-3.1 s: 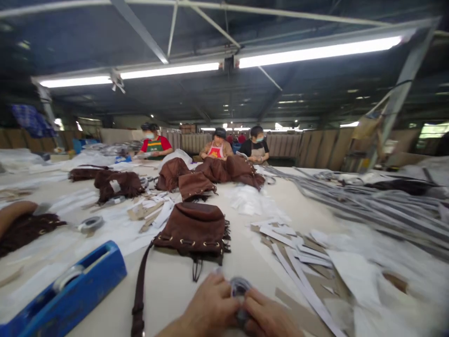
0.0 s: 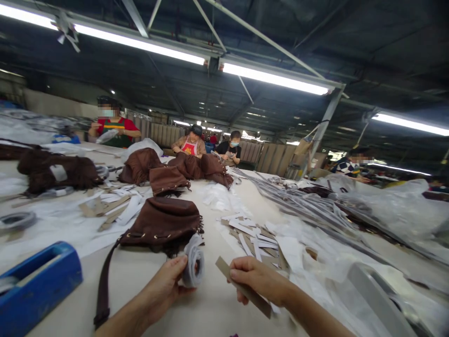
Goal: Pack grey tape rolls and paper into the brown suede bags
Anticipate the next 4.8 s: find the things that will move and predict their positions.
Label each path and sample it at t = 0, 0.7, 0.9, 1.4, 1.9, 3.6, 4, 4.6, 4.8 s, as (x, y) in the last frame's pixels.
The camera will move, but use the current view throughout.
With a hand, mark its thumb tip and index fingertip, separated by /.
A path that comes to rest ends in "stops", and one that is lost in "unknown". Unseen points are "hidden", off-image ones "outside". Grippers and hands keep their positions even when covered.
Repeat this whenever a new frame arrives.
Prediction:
grey tape roll: (194, 262) (190, 255) (188, 253) (190, 253) (192, 252) hidden (195, 248) (193, 256) (193, 261)
brown and white cardboard strip: (243, 286) (211, 284) (207, 281) (194, 277) (191, 271) hidden (206, 270) (200, 278) (201, 287)
left hand: (193, 254)/(196, 264) (191, 251)/(187, 266) (187, 248)/(181, 264) (186, 254)/(186, 266) (187, 255)/(188, 263) (195, 203)/(196, 203) (191, 262)/(186, 251) (188, 263)/(191, 254) (189, 270)/(194, 258)
right hand: (231, 274)/(232, 281) (204, 274)/(205, 279) (199, 269)/(200, 276) (182, 265)/(180, 268) (188, 266)/(183, 264) unknown

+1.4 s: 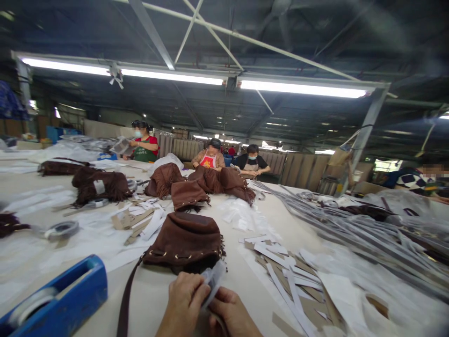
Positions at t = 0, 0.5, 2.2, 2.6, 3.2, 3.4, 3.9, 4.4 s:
grey tape roll: (213, 282) (214, 281) hidden (217, 275) (216, 285) (216, 292) (210, 297) (207, 286)
brown and white cardboard strip: (218, 318) (215, 311) hidden (230, 308) (226, 319) (228, 333) (223, 316) (212, 301)
left hand: (208, 283)/(207, 297) (209, 283)/(210, 294) (217, 222)/(218, 221) (214, 293)/(207, 278) (210, 294)/(213, 283) (211, 303)/(216, 288) (211, 305)/(213, 297) (207, 292)/(207, 288)

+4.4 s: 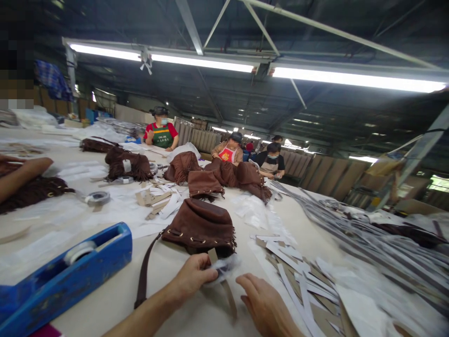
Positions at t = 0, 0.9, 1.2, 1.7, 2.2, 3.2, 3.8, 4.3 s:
grey tape roll: (218, 270) (220, 273) (220, 274) (220, 276) stops
brown and white cardboard strip: (224, 284) (222, 285) (223, 280) (224, 281) (224, 283) (225, 288) (222, 297) (222, 288)
left hand: (218, 274)/(218, 271) (217, 284)/(219, 284) (216, 288)/(224, 283) (222, 294)/(225, 291) (221, 292)/(227, 293) (218, 291)/(225, 295) (216, 292)/(223, 295) (217, 295)/(223, 293)
right hand: (250, 293)/(237, 285) (227, 288)/(222, 292) (226, 286)/(224, 292) (226, 284)/(224, 290) (228, 285)/(224, 273) (230, 286)/(224, 289) (229, 300)/(220, 305) (234, 300)/(223, 303)

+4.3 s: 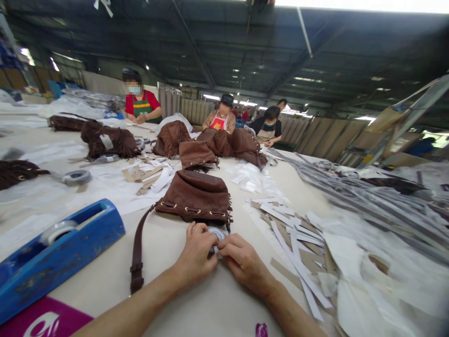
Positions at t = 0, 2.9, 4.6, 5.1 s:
grey tape roll: (215, 241) (230, 239) stops
brown and white cardboard strip: (217, 248) (227, 248) stops
left hand: (212, 254)/(218, 252) (230, 249)/(228, 252) (235, 250)/(234, 257) (229, 244)/(227, 256)

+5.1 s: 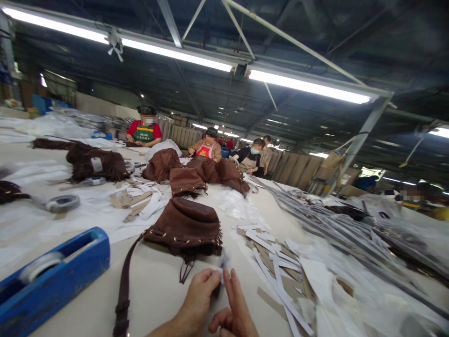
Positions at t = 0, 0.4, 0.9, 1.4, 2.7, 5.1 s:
grey tape roll: (221, 268) (215, 262) (216, 265) (215, 267) (220, 277) (230, 254)
brown and white cardboard strip: (218, 274) (213, 267) (213, 270) (213, 272) (220, 283) (241, 254)
left hand: (222, 271)/(219, 286) (218, 261)/(211, 275) (215, 266)/(208, 279) (215, 270)/(213, 280) (220, 285)/(221, 289) unknown
right hand: (221, 327)/(233, 270) (237, 331)/(231, 302) (232, 268)/(225, 287) (224, 276)/(223, 293) (224, 296)/(226, 295) (347, 310)/(333, 304)

